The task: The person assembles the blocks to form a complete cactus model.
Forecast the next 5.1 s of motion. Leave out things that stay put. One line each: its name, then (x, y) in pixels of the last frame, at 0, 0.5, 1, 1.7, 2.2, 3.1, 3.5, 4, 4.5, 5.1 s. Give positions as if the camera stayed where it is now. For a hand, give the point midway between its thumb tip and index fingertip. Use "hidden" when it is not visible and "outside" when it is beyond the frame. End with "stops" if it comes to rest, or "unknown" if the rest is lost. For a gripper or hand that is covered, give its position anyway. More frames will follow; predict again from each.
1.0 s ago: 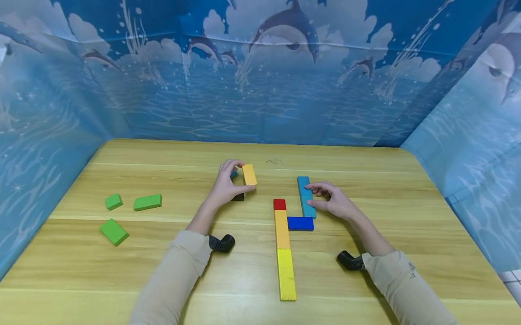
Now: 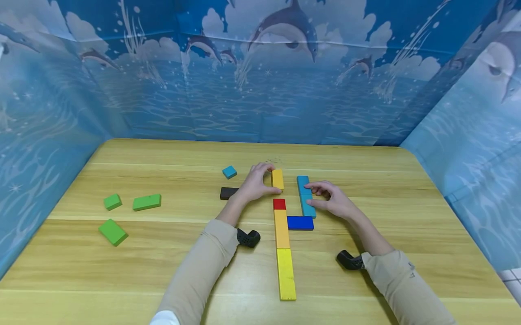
dark brown block: (229, 193) (229, 193) (229, 193) (229, 193) (229, 193) (229, 193) (231, 198) (232, 200) (234, 202) (236, 202)
left hand: (287, 179) (285, 181) (284, 181) (285, 184) (285, 185) (245, 190) (241, 200) (243, 200) stops

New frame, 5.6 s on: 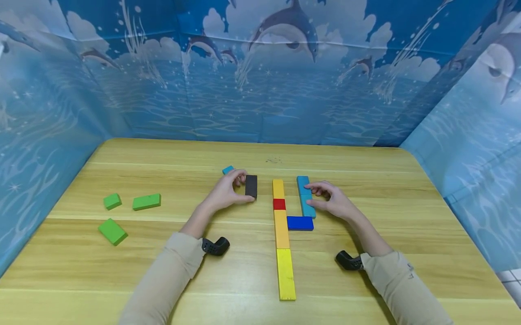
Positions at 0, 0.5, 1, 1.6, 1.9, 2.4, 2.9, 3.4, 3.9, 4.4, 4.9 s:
dark brown block: (252, 187) (268, 166) (271, 166) (272, 167) (275, 168) stops
left hand: (260, 186) (277, 167) (280, 165) (277, 163) (280, 164) (282, 166) (282, 167) (279, 163) (254, 162) (236, 172) (237, 172)

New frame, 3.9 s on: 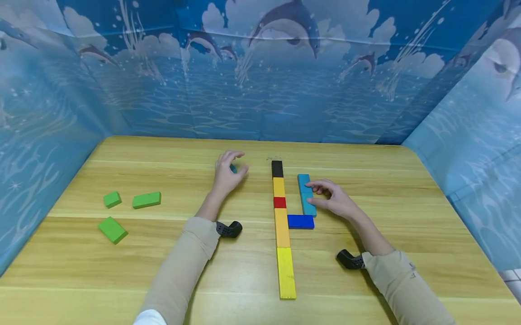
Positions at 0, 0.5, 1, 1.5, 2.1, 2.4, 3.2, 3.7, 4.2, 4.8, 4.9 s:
small light blue block: (233, 169) (233, 169) (230, 170) (249, 160) (263, 156) (266, 156) (271, 156) (276, 155) stops
left hand: (255, 160) (237, 170) (237, 170) (255, 160) (270, 156) (272, 156) (282, 158) (286, 159) stops

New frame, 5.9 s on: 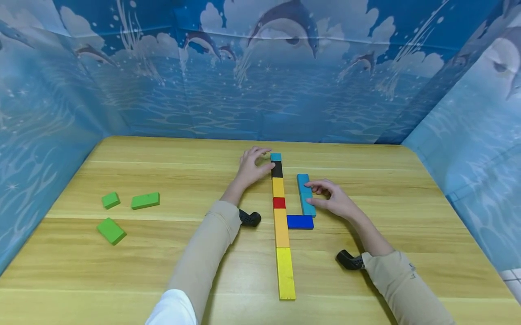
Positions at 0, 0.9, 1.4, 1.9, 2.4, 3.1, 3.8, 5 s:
green rectangular block: (111, 231) (111, 231) (111, 231) (110, 233) (113, 232) (147, 216) (232, 198) (261, 198)
left hand: (281, 156) (189, 188) (128, 228) (119, 231) (118, 229) (152, 218) (236, 199) (265, 199)

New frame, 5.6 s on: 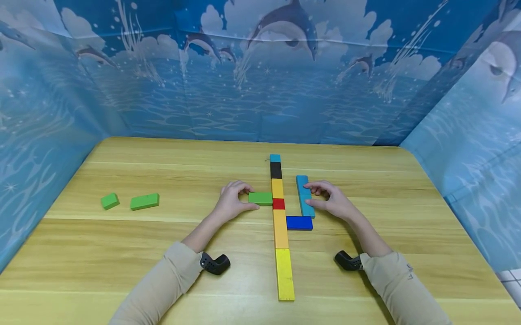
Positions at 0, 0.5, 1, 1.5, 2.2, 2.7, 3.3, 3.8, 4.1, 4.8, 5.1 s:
green rectangular block: (145, 201) (145, 201) (145, 201) (145, 203) (150, 206) (154, 208) (157, 208) (163, 206) (171, 200) (230, 178) (241, 177)
left hand: (265, 199) (239, 189) (168, 192) (158, 200) (162, 205) (165, 208) (165, 206) (170, 207) (180, 199) (239, 178) (249, 178)

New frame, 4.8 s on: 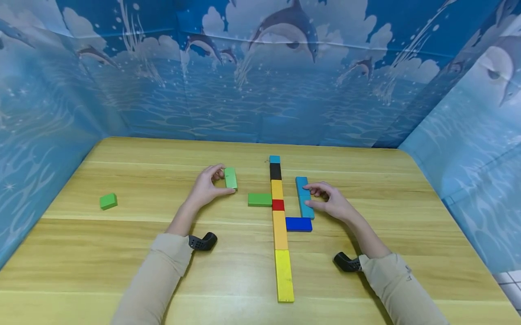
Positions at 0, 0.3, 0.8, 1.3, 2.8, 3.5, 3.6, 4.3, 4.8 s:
green rectangular block: (230, 179) (241, 178) (248, 180) (249, 181) (251, 184) stops
left hand: (239, 179) (249, 179) (256, 179) (255, 176) (254, 178) (166, 179) (152, 182) (111, 198) (111, 202)

